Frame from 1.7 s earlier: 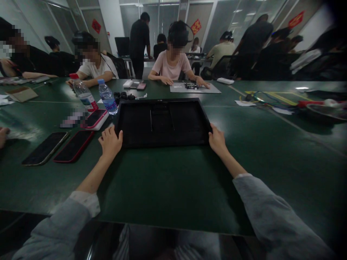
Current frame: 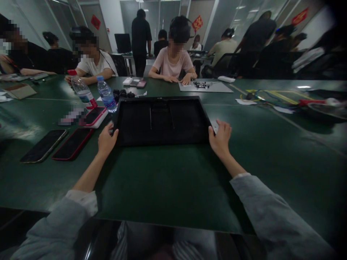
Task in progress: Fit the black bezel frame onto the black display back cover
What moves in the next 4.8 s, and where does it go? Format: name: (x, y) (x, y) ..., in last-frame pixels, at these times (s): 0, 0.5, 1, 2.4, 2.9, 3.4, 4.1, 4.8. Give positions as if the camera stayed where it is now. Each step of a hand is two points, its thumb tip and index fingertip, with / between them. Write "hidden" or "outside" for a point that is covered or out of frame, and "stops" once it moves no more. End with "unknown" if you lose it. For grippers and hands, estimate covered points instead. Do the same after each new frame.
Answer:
black bezel frame: (162, 121) (161, 121) (163, 122) (275, 121) (277, 107) (280, 90) (166, 111) (163, 120)
black display back cover: (162, 122) (161, 122) (162, 123) (276, 124) (283, 126) stops
left hand: (118, 130)/(113, 124) (118, 130)/(114, 125) (117, 130)/(114, 126) (118, 132)/(115, 128) (118, 133)/(115, 128) (119, 132)/(117, 128) (116, 126)/(113, 120) (123, 126)/(120, 123)
right hand: (209, 128)/(213, 121) (208, 129)/(209, 125) (208, 130)/(210, 126) (303, 147)/(327, 147) unknown

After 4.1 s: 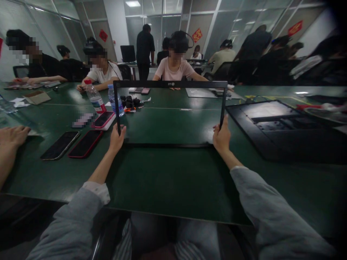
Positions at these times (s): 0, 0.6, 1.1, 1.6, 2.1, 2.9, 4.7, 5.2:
black bezel frame: (170, 115) (166, 124) (166, 125) (166, 126) (165, 126) (167, 112) (166, 124) (167, 120)
black display back cover: (279, 129) (279, 129) (279, 129) (279, 129) (279, 129) (279, 129) (279, 129) (228, 124)
left hand: (125, 128)/(121, 123) (130, 128)/(127, 126) (129, 129)/(127, 127) (129, 129)/(127, 127) (129, 129)/(126, 127) (126, 122)/(123, 116) (141, 138)/(137, 136) (140, 133)/(138, 131)
right hand: (217, 126)/(226, 115) (204, 126)/(205, 122) (204, 127)/(204, 122) (204, 129)/(202, 124) (204, 129)/(202, 124) (209, 122)/(212, 115) (297, 143)/(343, 154) unknown

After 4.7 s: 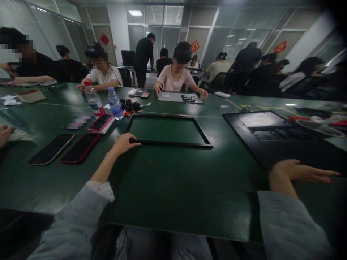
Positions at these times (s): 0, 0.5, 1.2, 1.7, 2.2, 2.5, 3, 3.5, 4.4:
black bezel frame: (167, 130) (169, 125) (175, 99) (169, 123) (169, 121) (168, 126) stops
black display back cover: (275, 138) (229, 132) (179, 126) (167, 127) stops
left hand: (140, 143)/(136, 141) (140, 138)/(137, 136) (136, 130)/(132, 127) (139, 137)/(136, 134) (137, 142)/(135, 138) (138, 142)/(135, 139) (124, 132)/(124, 128) (127, 132)/(124, 131) (122, 128)/(122, 135)

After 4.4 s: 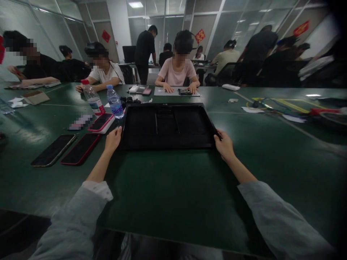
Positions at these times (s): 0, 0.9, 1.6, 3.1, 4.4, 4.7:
black bezel frame: (168, 126) (166, 129) (168, 131) (170, 135) stops
black display back cover: (168, 127) (166, 129) (168, 132) (170, 135) stops

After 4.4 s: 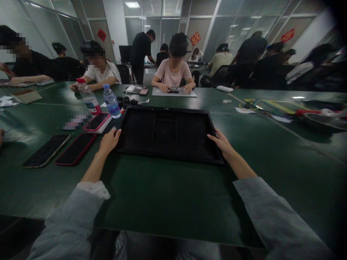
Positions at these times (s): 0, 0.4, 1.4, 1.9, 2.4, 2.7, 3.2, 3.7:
black bezel frame: (166, 134) (167, 134) hidden hidden (264, 100) (222, 101) (177, 111) (176, 114)
black display back cover: (166, 134) (167, 135) (222, 132) (266, 130) stops
left hand: (120, 130)/(118, 134) (119, 129)/(119, 134) (118, 129)/(120, 132) (118, 129)/(120, 133) (118, 129)/(120, 132) (114, 127)/(115, 124) (126, 129)/(119, 121) (120, 126)/(122, 128)

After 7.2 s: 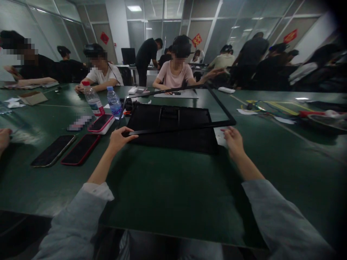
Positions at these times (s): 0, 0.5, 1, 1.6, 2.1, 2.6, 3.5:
black bezel frame: (175, 110) (170, 122) (170, 125) (168, 122) (169, 118) (168, 124) (166, 125)
left hand: (137, 135)/(133, 132) (140, 139)/(135, 136) (141, 141)/(138, 138) (128, 132)/(122, 128) (123, 131)/(122, 130) (125, 133)/(124, 132) (123, 129)/(120, 129)

